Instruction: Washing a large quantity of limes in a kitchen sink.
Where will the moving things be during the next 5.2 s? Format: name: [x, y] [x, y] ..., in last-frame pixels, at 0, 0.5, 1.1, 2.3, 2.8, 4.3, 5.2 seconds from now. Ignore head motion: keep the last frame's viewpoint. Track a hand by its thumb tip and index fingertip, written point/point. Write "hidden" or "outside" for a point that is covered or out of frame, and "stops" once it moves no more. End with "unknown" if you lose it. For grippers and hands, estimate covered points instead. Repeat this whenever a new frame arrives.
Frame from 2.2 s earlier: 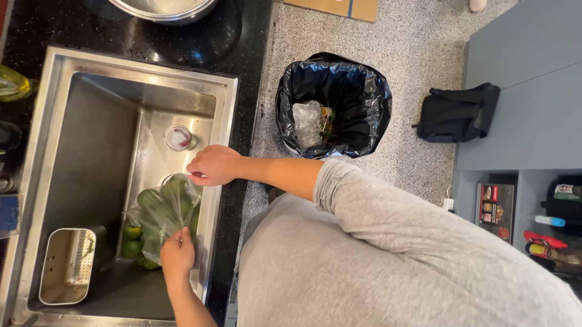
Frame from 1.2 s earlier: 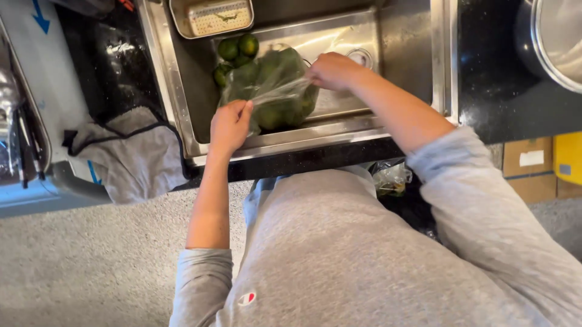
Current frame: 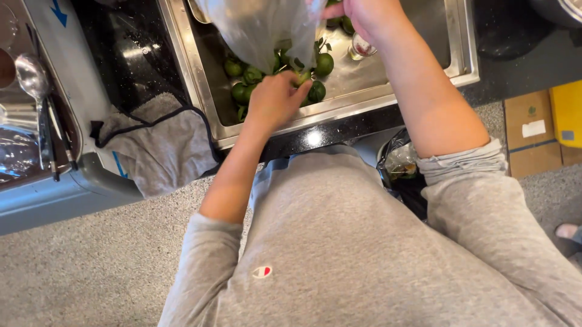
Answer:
clear plastic bag: [266, 29] [299, 32] [316, 50] [424, 201] [448, 190] [369, 152] [369, 152]
small clear cup: [362, 45] [362, 45] [362, 45] [362, 45] [362, 45] [331, 38] [347, 66]
left hand: [311, 85]/[293, 82] [293, 65]/[291, 60] [307, 56]/[302, 40] [413, 194]/[416, 188] [417, 183]/[414, 174] [268, 77]/[268, 77] [275, 85]/[272, 84]

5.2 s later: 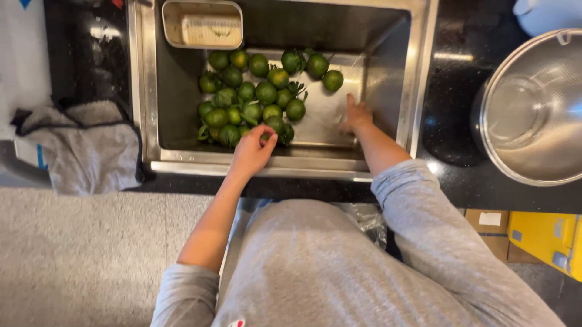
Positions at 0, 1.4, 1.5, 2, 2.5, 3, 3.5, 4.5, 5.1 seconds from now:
green lime: hidden [266, 50] [271, 56] [253, 41] [275, 49] [242, 57] [275, 68] [244, 55] [275, 55]
left hand: [276, 134]/[273, 131] [274, 27]/[288, 37] [276, 18]/[287, 26] [253, 26]/[261, 21] [291, 34]/[291, 33] [265, 45]/[262, 33] [287, 42]/[290, 38] [261, 38]/[256, 27] [275, 42]/[269, 38]
right hand: [337, 130]/[351, 91] [267, 17]/[271, 13] [280, 17]/[278, 20] [262, 25]/[260, 20] [298, 35]/[288, 28] [277, 36]/[269, 39] [303, 44]/[287, 40] [274, 39]/[268, 30] [281, 41]/[285, 42]

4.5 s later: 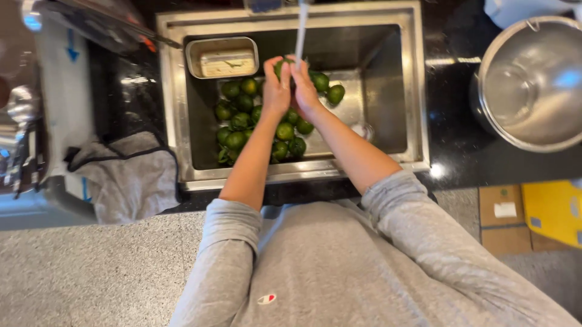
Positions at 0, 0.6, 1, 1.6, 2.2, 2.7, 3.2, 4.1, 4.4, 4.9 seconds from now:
green lime: [285, 71] [297, 73] [296, 76] [276, 79] [304, 87] [324, 93] [378, 86] [516, 68] stops
green lime: hidden hidden hidden hidden hidden [310, 117] [303, 122] [293, 130] [291, 134] [279, 90]
left hand: [286, 63]/[280, 56] [298, 65]/[290, 64] [277, 65]/[285, 61] [256, 69]/[266, 65] [286, 71]/[297, 73] [301, 112]/[290, 94] [383, 89]/[384, 88] [260, 123]/[265, 125] [244, 134]/[249, 136] [283, 88]/[274, 82]
right hand: [297, 63]/[289, 57] [300, 65]/[302, 67] [289, 76]/[289, 60] [276, 69]/[272, 65] [299, 99]/[299, 73] [315, 103]/[327, 82] unknown

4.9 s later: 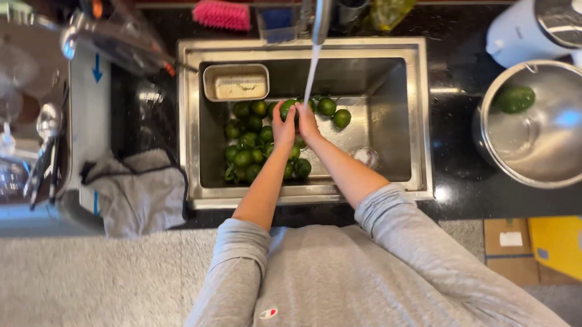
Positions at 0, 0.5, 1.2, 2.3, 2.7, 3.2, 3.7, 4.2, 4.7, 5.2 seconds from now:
green lime: [289, 110] [305, 96] [295, 98] [298, 97] [338, 114] [342, 122] [307, 110] [303, 103] [346, 127] [355, 129]
left hand: [293, 108]/[285, 103] [306, 87]/[304, 86] [305, 93]/[296, 91] [294, 82]/[291, 94] [337, 104]/[333, 110] [337, 120]/[335, 122] [303, 96]/[304, 97] [294, 95]/[297, 99] [347, 120]/[346, 121] [355, 124]/[345, 120]
right hand: [298, 105]/[297, 103] [316, 94]/[311, 88] [305, 91]/[298, 92] [303, 95]/[300, 88] [344, 109]/[342, 96] [347, 121]/[346, 110] [308, 94]/[306, 88] [305, 107]/[300, 89] [339, 139]/[355, 114] [347, 140]/[365, 117]

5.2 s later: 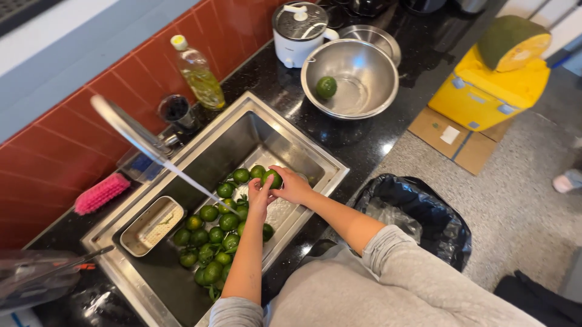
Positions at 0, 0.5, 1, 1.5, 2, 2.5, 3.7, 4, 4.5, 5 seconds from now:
green lime: [272, 180] [213, 199] [213, 193] [217, 184] [202, 196] [241, 195] [291, 166] [293, 168] [285, 167] [233, 184]
left hand: [269, 177]/[263, 179] [205, 197]/[207, 191] [196, 186]/[204, 181] [207, 183]/[219, 177] [188, 196]/[206, 180] [224, 192]/[239, 185] [281, 156]/[282, 158] [285, 157]/[285, 158] [275, 158]/[277, 161] [217, 179]/[222, 180]
right hand: [271, 194]/[269, 168] [210, 215]/[200, 190] [207, 205]/[203, 187] [210, 188]/[216, 179] [198, 197]/[191, 194] [241, 201]/[232, 184] [290, 172]/[296, 156] [293, 176]/[297, 160] [284, 179]/[288, 164] [238, 195]/[234, 177]

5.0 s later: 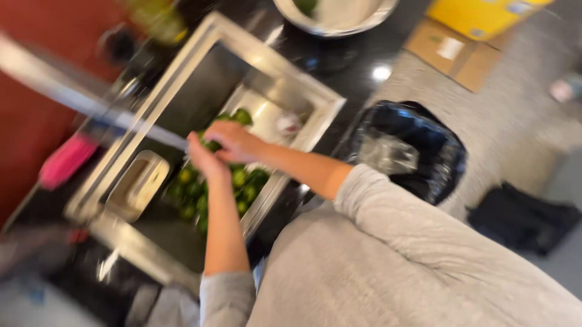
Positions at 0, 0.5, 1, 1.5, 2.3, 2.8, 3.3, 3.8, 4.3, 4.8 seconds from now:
green lime: [209, 144] [177, 160] [189, 148] [217, 133] [181, 153] [200, 152] [197, 155] [186, 153] [185, 158] [193, 161]
left hand: [190, 138]/[197, 137] [159, 156]/[172, 152] [169, 153]/[191, 137] [197, 129]/[217, 120] [163, 154]/[167, 139] [185, 139]/[189, 140] [179, 144]/[186, 145] [166, 153]/[174, 150] [170, 147]/[174, 145] [176, 147]/[180, 146]
right hand: [217, 158]/[208, 140] [188, 175]/[173, 161] [211, 154]/[215, 149] [229, 151]/[222, 130] [196, 166]/[183, 145] [203, 169]/[181, 150] [200, 173]/[183, 158] [192, 156]/[182, 143] [197, 173]/[177, 159] [200, 176]/[177, 161]

